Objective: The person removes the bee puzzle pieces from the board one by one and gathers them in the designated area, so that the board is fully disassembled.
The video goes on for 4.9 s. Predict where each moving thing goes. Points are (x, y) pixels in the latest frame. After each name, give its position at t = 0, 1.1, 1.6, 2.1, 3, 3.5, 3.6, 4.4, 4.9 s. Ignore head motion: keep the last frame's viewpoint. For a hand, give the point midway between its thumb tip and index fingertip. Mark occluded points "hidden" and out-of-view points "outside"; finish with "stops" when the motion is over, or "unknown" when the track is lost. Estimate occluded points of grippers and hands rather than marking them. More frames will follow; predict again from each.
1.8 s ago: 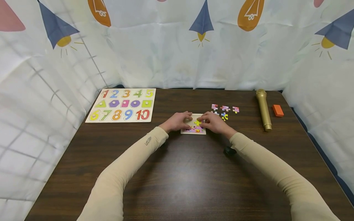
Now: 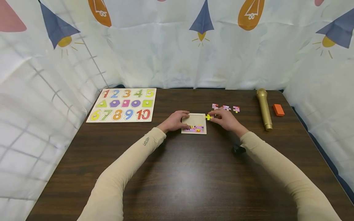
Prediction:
yellow and pink jigsaw piece: (209, 117) (233, 117) stops
right hand: (206, 117) (231, 117) (232, 117) (232, 117) (232, 117) (231, 118) (232, 118) (231, 116) (209, 117)

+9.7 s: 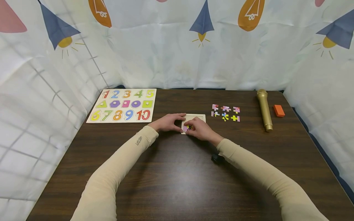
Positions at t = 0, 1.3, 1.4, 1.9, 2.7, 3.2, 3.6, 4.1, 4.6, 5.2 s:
pink corner jigsaw piece with yellow tab: (186, 129) (186, 128) (186, 128) (194, 123) (215, 124) stops
right hand: (180, 130) (181, 129) (181, 129) (188, 124) (210, 125) stops

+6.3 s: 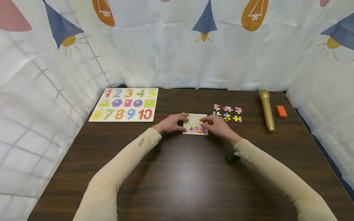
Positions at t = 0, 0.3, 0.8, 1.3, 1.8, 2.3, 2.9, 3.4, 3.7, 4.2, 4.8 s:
right hand: (196, 124) (189, 127) (188, 129) stops

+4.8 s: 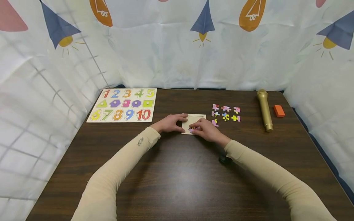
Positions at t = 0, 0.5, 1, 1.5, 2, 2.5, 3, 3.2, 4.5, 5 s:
pink jigsaw piece with bee stripes: (192, 130) (193, 129) (194, 128) (207, 126) (224, 126) stops
right hand: (185, 131) (186, 130) (187, 128) (202, 126) (218, 126) stops

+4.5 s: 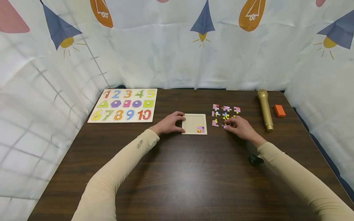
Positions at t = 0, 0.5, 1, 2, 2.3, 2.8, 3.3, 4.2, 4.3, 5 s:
right hand: (221, 126) (221, 126) (221, 126) (216, 124) (203, 126) (195, 129) (195, 129) (193, 129) stops

